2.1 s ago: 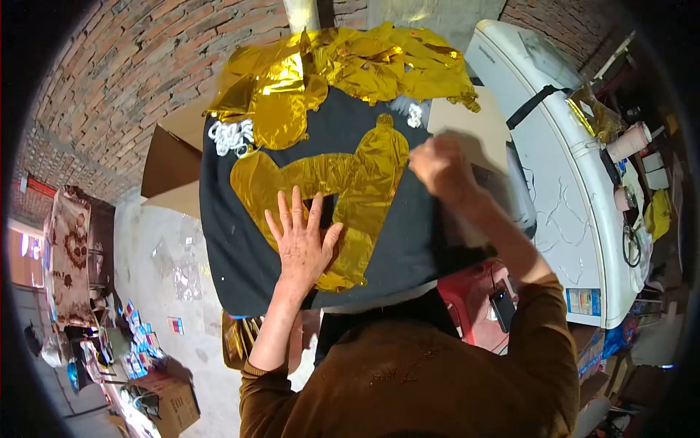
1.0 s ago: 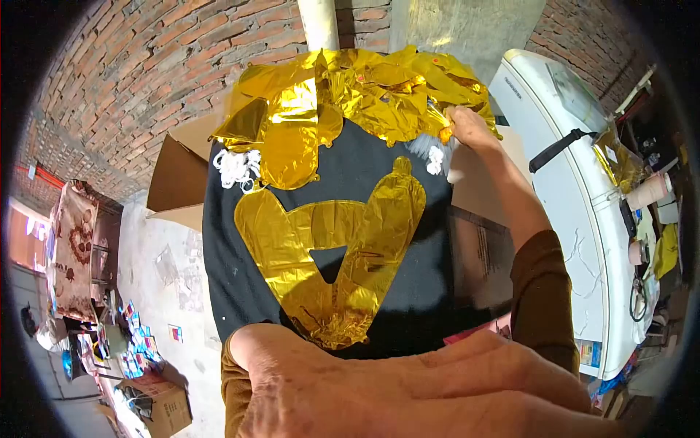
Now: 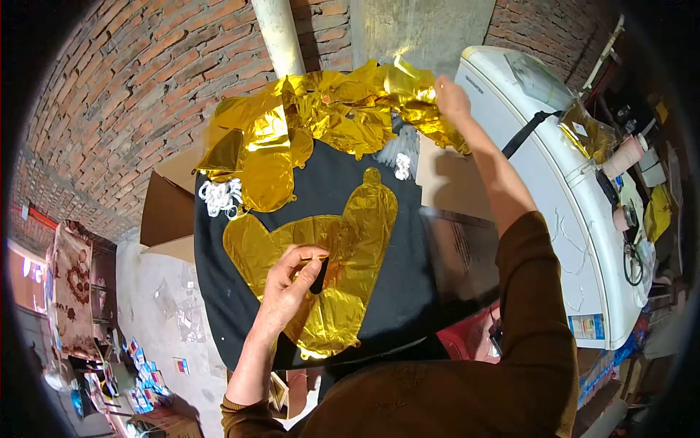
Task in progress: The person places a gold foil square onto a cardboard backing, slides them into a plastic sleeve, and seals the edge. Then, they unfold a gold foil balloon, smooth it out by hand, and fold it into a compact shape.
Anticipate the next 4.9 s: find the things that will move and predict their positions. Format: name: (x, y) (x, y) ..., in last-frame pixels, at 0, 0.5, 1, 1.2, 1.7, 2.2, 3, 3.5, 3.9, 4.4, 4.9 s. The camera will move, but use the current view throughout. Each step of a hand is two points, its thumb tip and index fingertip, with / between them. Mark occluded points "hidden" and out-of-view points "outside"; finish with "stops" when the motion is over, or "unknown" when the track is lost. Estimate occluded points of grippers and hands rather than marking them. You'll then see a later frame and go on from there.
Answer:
crinkled gold foil letter balloon: (413, 93) (377, 154) (315, 280) (319, 281) (316, 285) (309, 288) (310, 270) (317, 252) (320, 262) (317, 268) (315, 278)
left hand: (319, 263)/(325, 257) (293, 217)/(342, 214) (281, 254)/(281, 257) (277, 262)/(277, 260) (275, 262)/(263, 250) (272, 301)/(262, 278) (292, 317)/(301, 303) (286, 302)/(287, 304) (286, 301)/(287, 302) (295, 311)/(286, 301) (294, 314)/(287, 303)
right hand: (433, 87)/(437, 86) (402, 186)/(379, 171) (387, 288)/(355, 292) (372, 295)/(351, 291) (359, 318)/(354, 304) (359, 315)/(353, 295) (360, 223)/(322, 173) (353, 166)/(341, 155) (347, 173)/(347, 168) (343, 225)/(345, 199) (337, 353)/(326, 342)

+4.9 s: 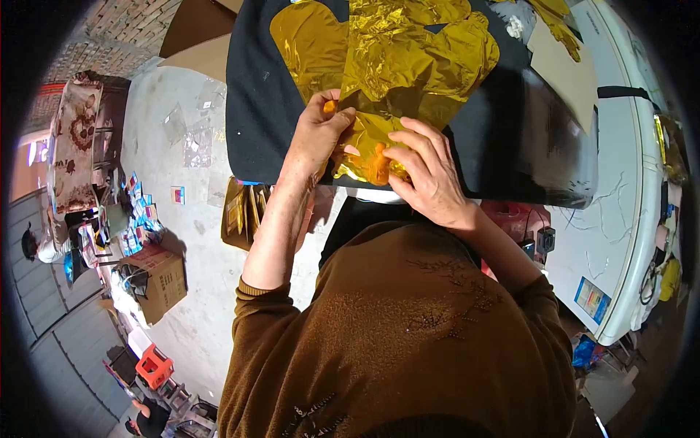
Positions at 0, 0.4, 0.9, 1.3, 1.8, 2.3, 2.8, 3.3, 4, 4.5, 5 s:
crinkled gold foil letter balloon: (394, 77) (393, 75) (390, 77) (390, 78) (389, 78) (389, 78) (389, 77) (405, 57) (400, 64) (399, 69) (397, 63)
left hand: (353, 108)/(345, 97) (340, 135)/(334, 107) (357, 160)/(349, 152) (354, 168)/(347, 161) (359, 166)/(351, 155) (373, 199)/(377, 163) (367, 190)/(378, 164) (366, 194)/(371, 171) (365, 189)/(378, 165) (370, 189)/(379, 162) (376, 190)/(383, 161)
right hand: (393, 175)/(390, 153) (393, 161)/(394, 153) (389, 163)/(395, 158) (382, 172)/(389, 168) (383, 173)/(388, 163) (387, 174)/(392, 163) (395, 191)/(390, 164) (360, 185)/(338, 138) (391, 11)/outside (334, 1)/outside outside

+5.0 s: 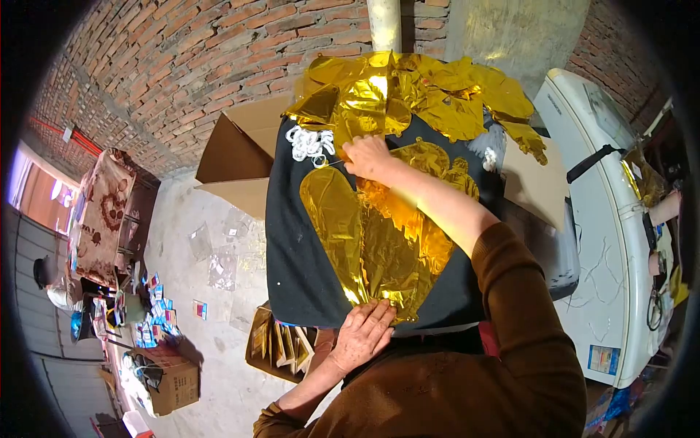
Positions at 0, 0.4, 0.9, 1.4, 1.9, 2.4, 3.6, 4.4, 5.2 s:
crinkled gold foil letter balloon: (399, 230) (397, 222) (392, 233) (417, 265) (417, 265) (417, 265) (417, 265) (417, 265) hidden
gold foil letter balloon: (363, 112) (348, 102) (392, 85) (408, 103) (467, 145) (439, 180) (403, 196) (408, 194) (385, 267)
spare gold foil balloons: hidden hidden hidden hidden (411, 65) (381, 73) (353, 100) (354, 94) (354, 94)
left hand: (390, 330)/(393, 309) (391, 333)/(395, 309) (389, 329)/(391, 305) (383, 262)/(382, 237) (429, 54)/(444, 57) (384, 24)/(388, 29) (320, 82)/(309, 82) (423, 239)/(420, 214) (367, 269)/(367, 278)
right hand: (346, 163)/(351, 151) (366, 76)/(371, 75) outside outside (566, 99)/(550, 94) (526, 168)/(509, 171) (434, 191)/(443, 183) (450, 113)/(440, 92) (427, 226)/(424, 206)

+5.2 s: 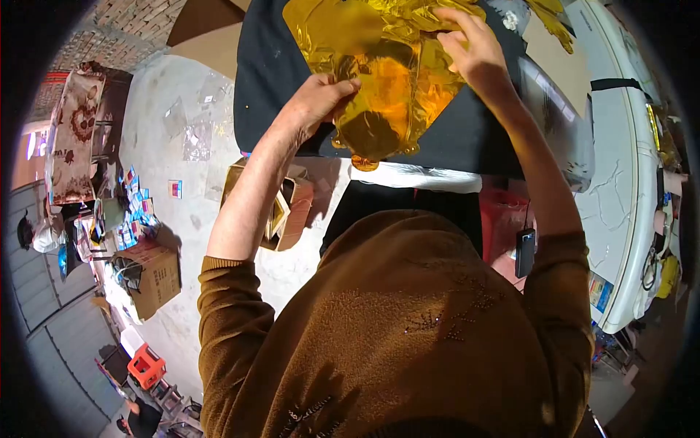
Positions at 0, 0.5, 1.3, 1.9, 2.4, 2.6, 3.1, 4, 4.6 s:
gold foil letter balloon: (381, 88) (381, 82) (392, 82) (391, 86) (396, 85) (392, 74) (395, 50) stops
left hand: (358, 83)/(358, 96) (351, 55)/(362, 61) (360, 80)/(349, 87) (360, 82)/(342, 79) (360, 87)/(343, 78) (363, 84)/(350, 47) (525, 112)/(511, 85) (554, 105)/(522, 78) (540, 56)/(516, 42)
right hand: (439, 39)/(437, 19) (378, 167)/(381, 151) (386, 145)/(393, 137) (401, 153)/(402, 142) (456, 120)/(459, 106) (510, 98)/(518, 83) (595, 135)/(598, 130) (590, 114)/(600, 106) (586, 86)/(583, 87)

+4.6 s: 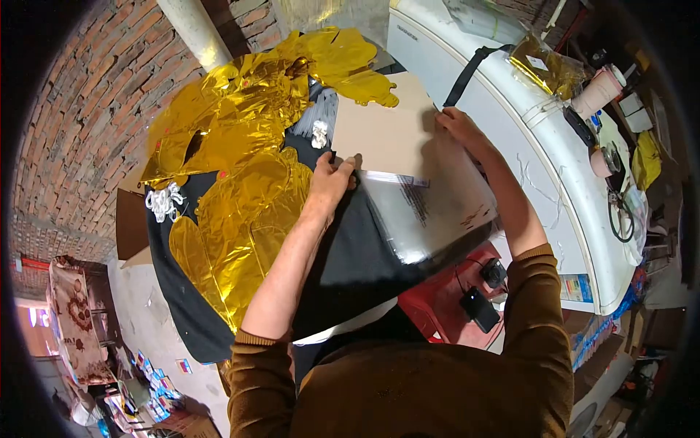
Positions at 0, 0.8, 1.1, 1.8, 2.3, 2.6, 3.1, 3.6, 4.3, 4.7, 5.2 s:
gold foil letter balloon: (252, 224) (252, 224) (252, 224) (252, 224) (252, 224) (252, 224) (252, 224) (252, 224) (252, 224) (274, 258) (268, 243)
stack of clear plastic sleeves: (427, 210) (427, 210) (427, 210) (424, 206) (419, 211) (422, 209) (420, 203) (416, 201) (407, 211) stops
stack of cardboard backing sheets: (385, 131) (390, 122) (387, 116) (393, 121) stops
left hand: (352, 158)/(334, 154) (362, 132)/(360, 137) (367, 131)/(368, 135) (377, 190)/(352, 174) (369, 212)/(360, 174) (371, 222)/(355, 187) (369, 230)/(354, 205) (333, 169)/(319, 163) (215, 344)/(210, 323) (250, 355)/(245, 334) (243, 338)/(243, 329)
right hand: (436, 116)/(439, 116) (428, 99)/(433, 108) (426, 91)/(429, 104) (459, 156)/(455, 142) (414, 212)/(421, 178) (416, 213)/(422, 180) (415, 212)/(420, 179) (416, 213)/(419, 179) (305, 323)/(302, 299) (295, 312)/(291, 307) (291, 325)/(282, 302)

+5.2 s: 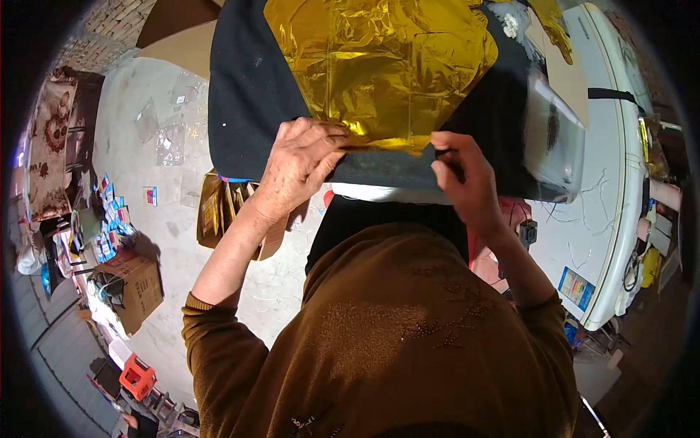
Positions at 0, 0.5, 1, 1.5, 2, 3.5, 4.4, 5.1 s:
gold foil letter balloon: (388, 71) (394, 79) (417, 110) (418, 120) (412, 116) (410, 108) (407, 102) (417, 105)
left hand: (339, 155)/(345, 142) (367, 165)/(359, 159) (390, 200)/(403, 170) (382, 214)/(382, 190) (377, 200)/(383, 203) (380, 167)/(377, 164) (370, 158)/(370, 158) (398, 208)/(407, 180)
right hand: (433, 166)/(438, 133) (442, 154)/(444, 147) (455, 186)/(456, 169) (460, 193)/(468, 183) (453, 195)/(458, 188) (422, 203)/(425, 196) (428, 193)/(434, 187) (434, 184)/(440, 162)

